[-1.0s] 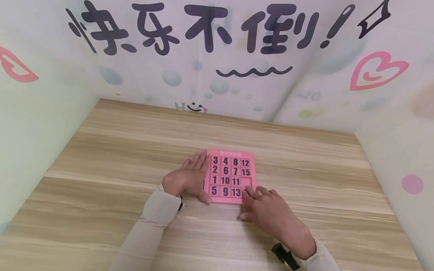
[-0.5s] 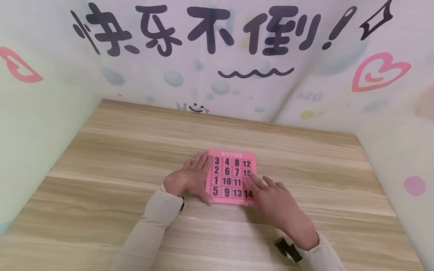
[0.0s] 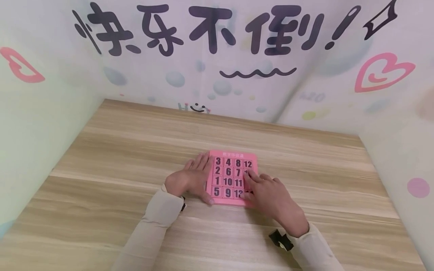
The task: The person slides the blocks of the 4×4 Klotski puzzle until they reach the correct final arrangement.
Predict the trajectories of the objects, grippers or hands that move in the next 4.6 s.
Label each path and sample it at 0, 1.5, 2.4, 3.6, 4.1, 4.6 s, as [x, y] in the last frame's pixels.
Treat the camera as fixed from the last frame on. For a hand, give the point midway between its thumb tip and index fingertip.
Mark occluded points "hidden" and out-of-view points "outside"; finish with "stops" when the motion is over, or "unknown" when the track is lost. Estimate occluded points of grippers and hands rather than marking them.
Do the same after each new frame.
pink number 15 tile: [248, 175] [248, 181] [249, 183] hidden hidden [248, 183]
right hand: [242, 185] [241, 191] [242, 191] [241, 174] [241, 176] [241, 180]

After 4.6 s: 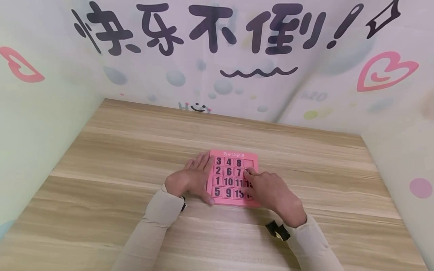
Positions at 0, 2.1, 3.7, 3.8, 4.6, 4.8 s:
pink number 8 tile: [239, 163] [242, 163] [248, 163] [248, 163] hidden hidden
right hand: [242, 181] [237, 173] [243, 173] [244, 173] [227, 173] [223, 174]

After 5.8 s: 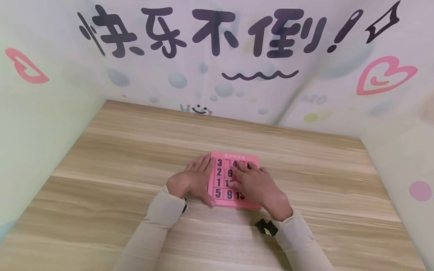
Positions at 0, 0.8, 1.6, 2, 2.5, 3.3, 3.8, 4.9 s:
pink number 3 tile: [220, 163] [220, 163] [220, 163] [220, 162] [222, 162] [227, 163] stops
right hand: [229, 175] [233, 175] [228, 172] [217, 175] [216, 174] [222, 175] [224, 175] [215, 182]

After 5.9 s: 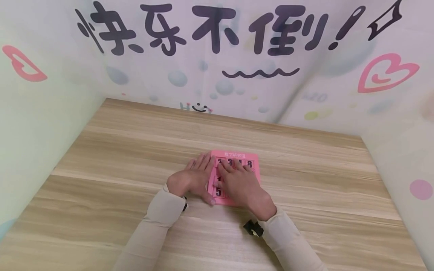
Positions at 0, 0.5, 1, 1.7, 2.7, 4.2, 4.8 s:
pink number 1 tile: [218, 181] [218, 181] [219, 180] [219, 179] [219, 172] stops

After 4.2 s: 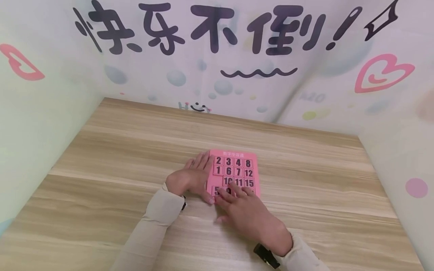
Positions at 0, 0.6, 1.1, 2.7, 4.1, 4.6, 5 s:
pink number 5 tile: [217, 191] [217, 188] [217, 184] [217, 180] stops
pink number 9 tile: [229, 191] hidden hidden [228, 192] [222, 192] [218, 191] [217, 191]
right hand: [214, 208] [214, 204] [214, 198] [227, 208] [220, 208] [216, 207] [215, 206]

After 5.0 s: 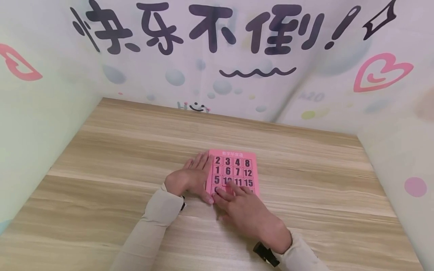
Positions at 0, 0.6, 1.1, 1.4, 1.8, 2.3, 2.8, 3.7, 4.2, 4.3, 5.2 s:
pink number 14 tile: hidden hidden [248, 194] [248, 194] [248, 194] hidden hidden [249, 194] [247, 194] [245, 194] [239, 193]
pink number 13 tile: [237, 193] [237, 193] [235, 193] [233, 193] [231, 193] [228, 192] stops
right hand: [215, 206] [236, 205] [236, 206] [234, 207] [232, 207] [228, 206] [227, 204] [247, 207] [245, 207] [244, 206] [237, 207]

